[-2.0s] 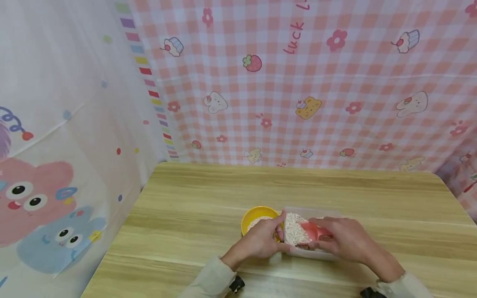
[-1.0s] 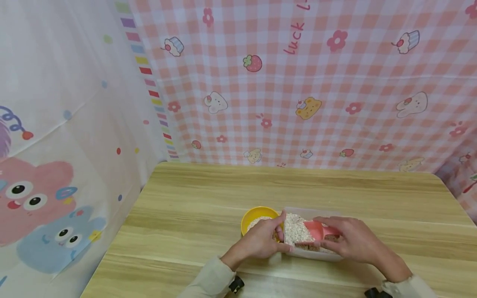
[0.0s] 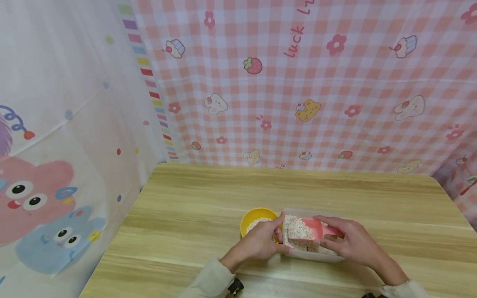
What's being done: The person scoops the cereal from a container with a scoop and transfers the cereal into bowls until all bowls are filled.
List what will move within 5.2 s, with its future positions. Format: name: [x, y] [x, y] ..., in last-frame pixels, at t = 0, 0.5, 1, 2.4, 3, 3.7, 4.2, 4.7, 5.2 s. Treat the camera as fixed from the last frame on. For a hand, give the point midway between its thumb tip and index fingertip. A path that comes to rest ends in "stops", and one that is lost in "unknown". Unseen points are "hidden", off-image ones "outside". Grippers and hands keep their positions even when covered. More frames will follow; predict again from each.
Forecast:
pink plastic scoop: [312, 229] [313, 228] [313, 227] [311, 226] [311, 226] [311, 223] [305, 217] [291, 214] [283, 214]
left hand: [286, 225] [285, 225] [268, 216] [254, 221] [257, 222] stops
right hand: [310, 226] [310, 225] [311, 225] [309, 225] [310, 223] [310, 222] [304, 215] [289, 212] [282, 212]

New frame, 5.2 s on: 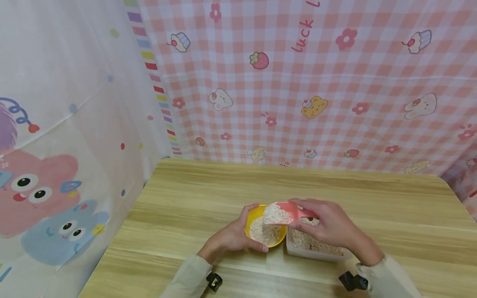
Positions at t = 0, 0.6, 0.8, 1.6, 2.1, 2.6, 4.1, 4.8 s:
pink plastic scoop: [287, 213] [282, 214] [280, 216] [279, 216] [278, 214] [277, 213] [282, 207] [303, 209]
right hand: [287, 210] [280, 212] [277, 213] [275, 213] [274, 211] [273, 210] [279, 205] [304, 209]

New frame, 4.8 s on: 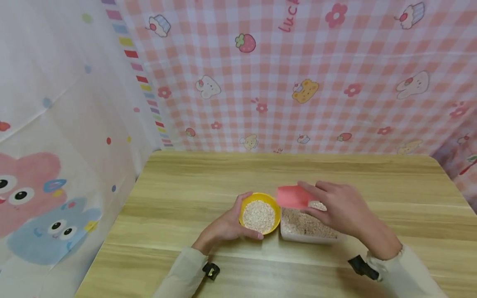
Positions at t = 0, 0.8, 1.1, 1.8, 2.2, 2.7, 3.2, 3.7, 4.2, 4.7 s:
pink plastic scoop: [296, 197] [323, 207] [324, 210] [324, 211] [321, 211] [318, 211] [316, 212] [313, 216] [309, 221] [307, 221]
left hand: [256, 209] [256, 209] [256, 209] [253, 203] [261, 200] [280, 212] [284, 213] stops
right hand: [297, 197] [321, 205] [320, 208] [320, 209] [317, 209] [313, 209] [311, 209] [308, 214] [303, 220] [299, 221]

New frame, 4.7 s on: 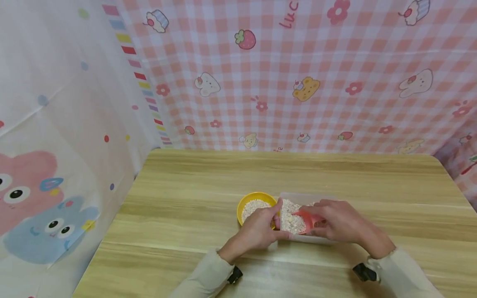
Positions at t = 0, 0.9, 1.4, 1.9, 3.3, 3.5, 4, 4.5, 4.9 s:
pink plastic scoop: [306, 221] [306, 220] [307, 218] [309, 216] stops
left hand: [284, 213] [284, 213] [283, 213] [284, 213] [283, 213] [283, 213] [278, 211] [254, 201] [250, 202]
right hand: [299, 220] [300, 219] [302, 217] [304, 215] [307, 210] stops

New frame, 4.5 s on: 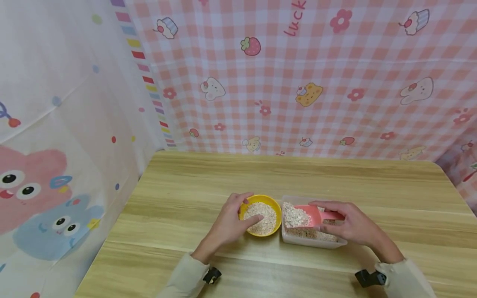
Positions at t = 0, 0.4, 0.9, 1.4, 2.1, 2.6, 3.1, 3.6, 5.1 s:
pink plastic scoop: [311, 216] [311, 216] [311, 216] [311, 216] [310, 215] [310, 211] [305, 205] [296, 204] [292, 205]
right hand: [309, 212] [309, 213] [309, 212] [308, 212] [308, 212] [308, 208] [303, 203] [295, 202] [289, 203]

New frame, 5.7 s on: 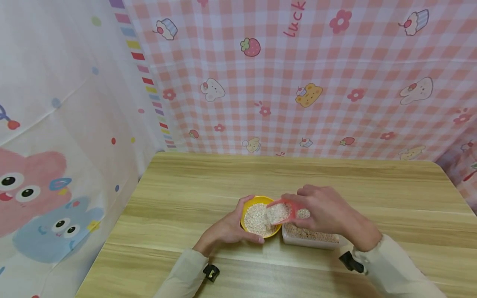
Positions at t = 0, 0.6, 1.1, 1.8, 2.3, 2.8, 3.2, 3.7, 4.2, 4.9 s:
pink plastic scoop: [286, 210] [281, 214] [277, 215] [278, 211] [283, 210] [295, 209] [311, 210] [321, 214] [324, 219] [322, 227]
right hand: [283, 209] [278, 211] [272, 211] [275, 208] [281, 208] [291, 207] [308, 209] [318, 213] [319, 217] [316, 224]

